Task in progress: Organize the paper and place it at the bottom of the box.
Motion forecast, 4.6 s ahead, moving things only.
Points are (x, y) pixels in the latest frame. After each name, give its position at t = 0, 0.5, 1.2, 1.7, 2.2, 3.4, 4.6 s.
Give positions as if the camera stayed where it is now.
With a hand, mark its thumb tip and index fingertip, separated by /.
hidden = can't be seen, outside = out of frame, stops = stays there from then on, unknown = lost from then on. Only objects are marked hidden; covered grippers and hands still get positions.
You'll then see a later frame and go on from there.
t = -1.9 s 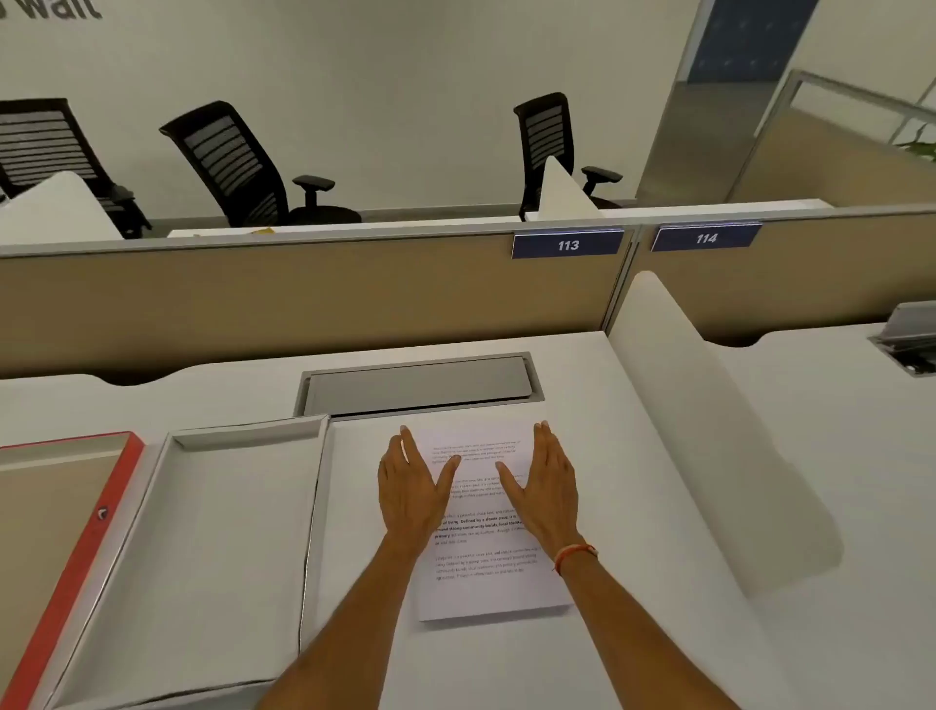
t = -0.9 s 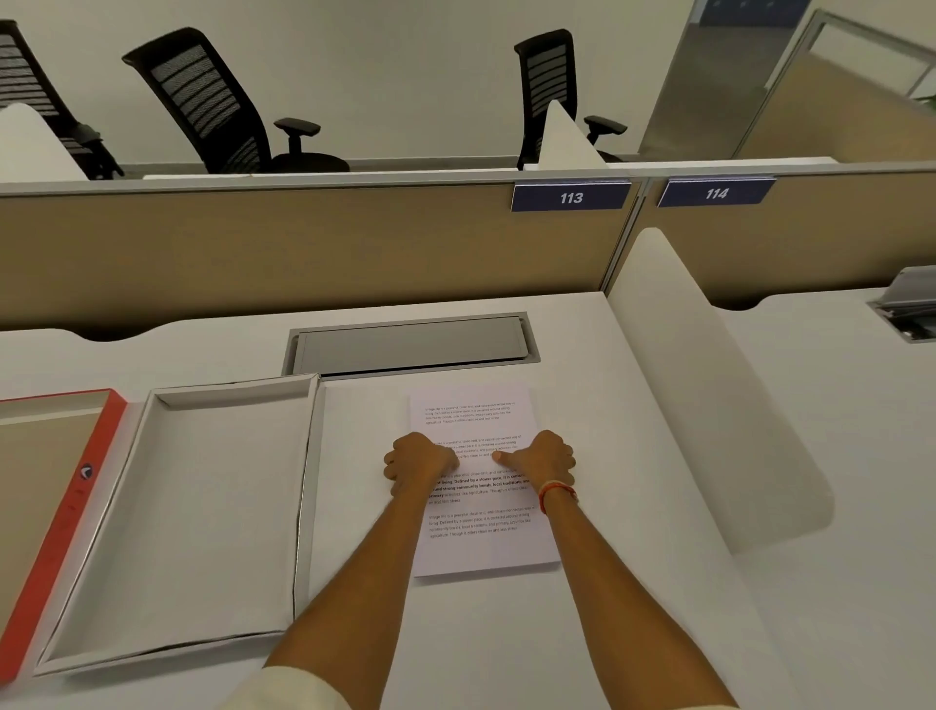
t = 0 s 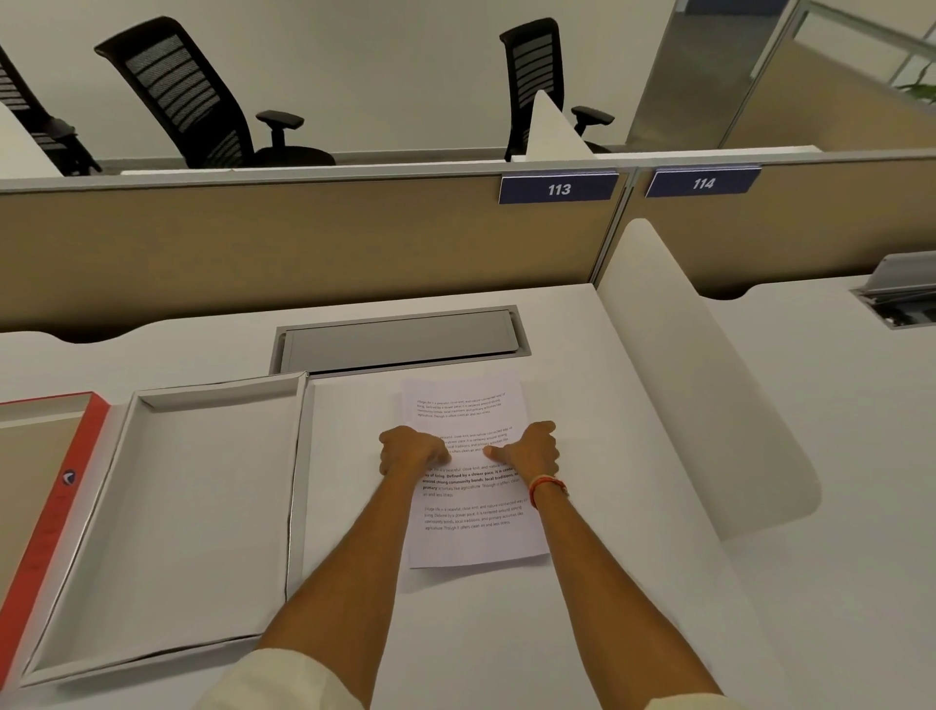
stack of printed white paper: (469, 467) (474, 463) (469, 385) (475, 417) (471, 409) (472, 400) (458, 383)
left hand: (452, 458)/(413, 448) (458, 455)/(434, 448) (454, 378)/(424, 361) (454, 408)/(426, 382) (440, 415)/(411, 378) (443, 394)/(412, 364) (419, 371)/(399, 354)
right hand: (485, 447)/(532, 435) (489, 447)/(514, 445) (490, 381)/(519, 357) (496, 412)/(520, 377) (499, 411)/(520, 370) (498, 392)/(523, 362) (487, 369)/(509, 353)

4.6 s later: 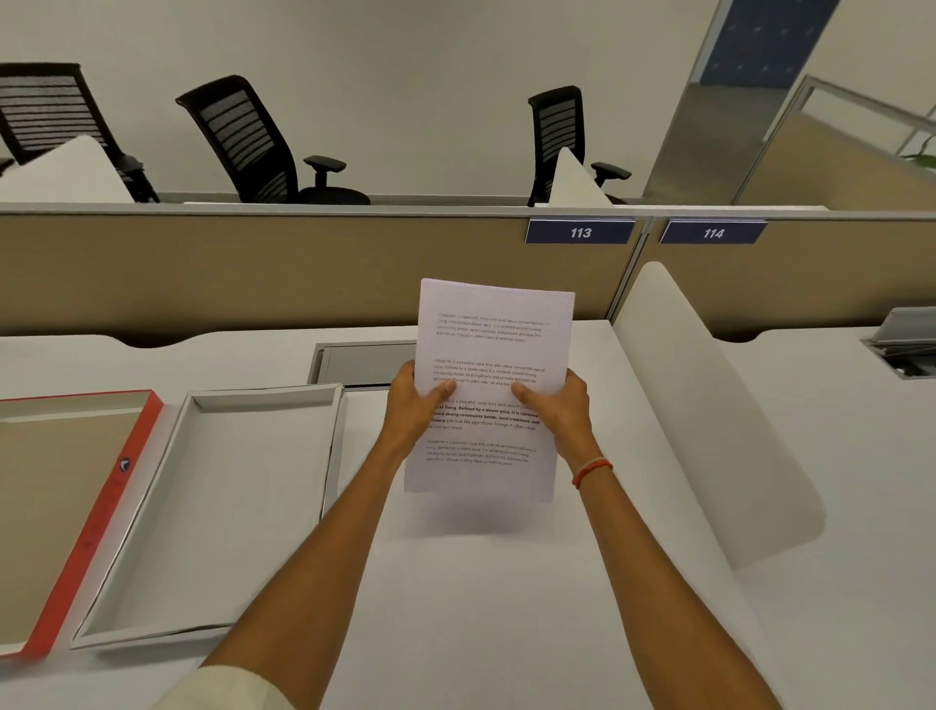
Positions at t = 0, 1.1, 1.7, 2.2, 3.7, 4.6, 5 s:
stack of printed white paper: (487, 392) (366, 427) (248, 445) (210, 458) (213, 492) (209, 497) (204, 500)
left hand: (452, 382)/(433, 367) (336, 407)/(331, 396) (223, 423)/(213, 412) (186, 441)/(185, 428) (188, 482)/(200, 476) (180, 487)/(185, 478) (173, 497)/(167, 488)
right hand: (512, 384)/(532, 372) (397, 409)/(420, 393) (284, 424)/(314, 407) (239, 438)/(273, 421) (270, 484)/(258, 475) (287, 496)/(276, 485) (288, 505)/(275, 491)

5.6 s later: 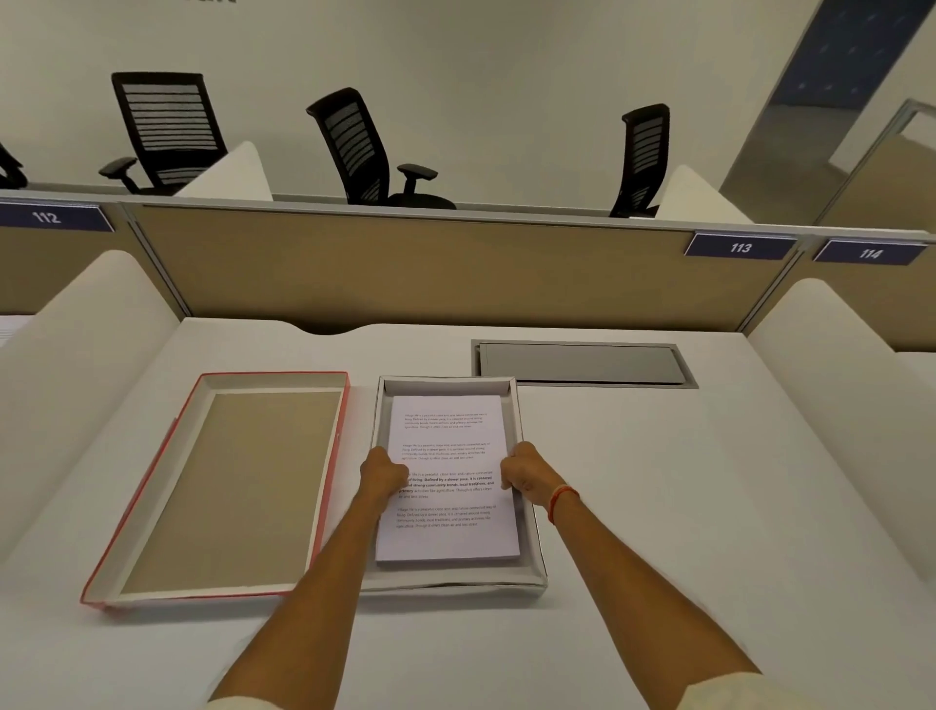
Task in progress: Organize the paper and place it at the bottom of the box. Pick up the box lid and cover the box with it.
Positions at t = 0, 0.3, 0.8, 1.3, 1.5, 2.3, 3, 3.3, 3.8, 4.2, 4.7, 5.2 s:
red box lid with white and gold top: (237, 483) (237, 483) (237, 483) (237, 483) (237, 483) (237, 483) (237, 483) (237, 483) (243, 485) (238, 477) (255, 446) (292, 438)
left hand: (401, 477)/(396, 465) (402, 472)/(396, 463) (454, 505)/(443, 509) (451, 517)/(442, 515) (451, 520)/(443, 519) (455, 535)/(445, 528) (294, 460)/(282, 448) (197, 496)/(167, 467) (122, 551)/(121, 536) (109, 514)/(108, 508) (158, 442)/(148, 431) (277, 415)/(225, 399)
right hand: (509, 481)/(505, 469) (505, 473)/(504, 465) (470, 401)/(463, 383) (459, 393)/(451, 390) (459, 398)/(451, 399) (462, 400)/(450, 402) (369, 441)/(380, 415) (325, 470)/(349, 448) (311, 523)/(321, 500) (323, 524)/(321, 505) (265, 396)/(281, 423) (263, 363)/(270, 358)

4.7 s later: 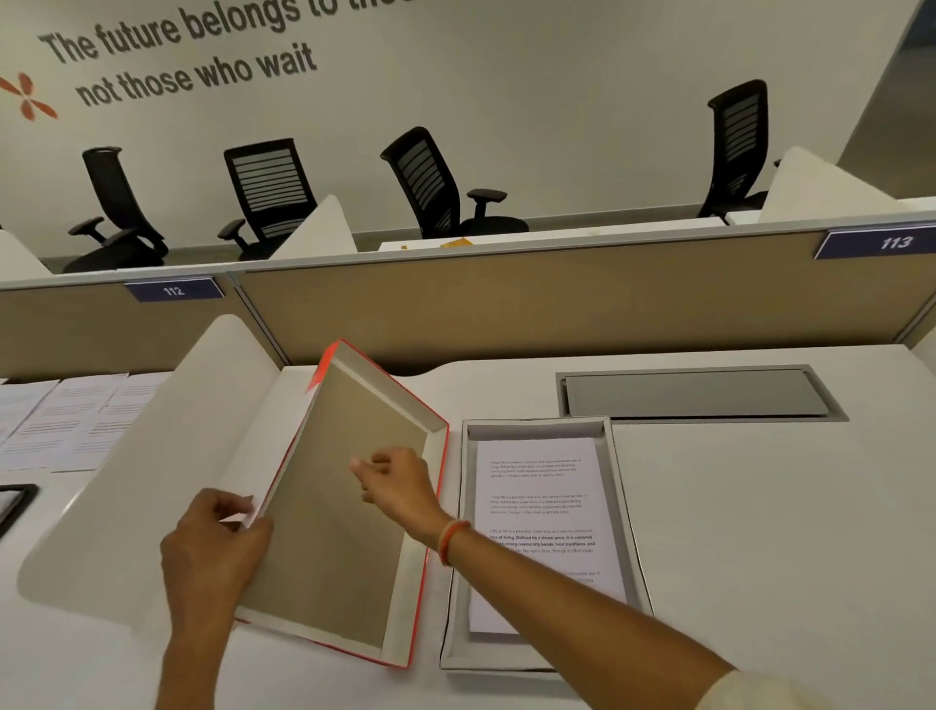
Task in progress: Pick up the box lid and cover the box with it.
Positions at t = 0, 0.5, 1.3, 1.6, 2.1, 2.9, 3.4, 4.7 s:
red box lid with white and gold top: (345, 509) (381, 504) (454, 496) (507, 497) (539, 526) (542, 527) (546, 535) (547, 542)
left hand: (258, 517)/(248, 506) (363, 492)/(314, 475) (383, 490)/(395, 486) (427, 486)/(424, 462) (458, 517)/(445, 493) (465, 514)/(453, 488) (489, 503)/(462, 466) (525, 558)/(485, 510)
right hand: (352, 462)/(368, 488) (348, 430)/(355, 423) (540, 419)/(540, 421) (603, 445)/(607, 420) (629, 499)/(629, 481) (629, 507)/(628, 490) (603, 506)/(626, 472) (570, 543)/(607, 494)

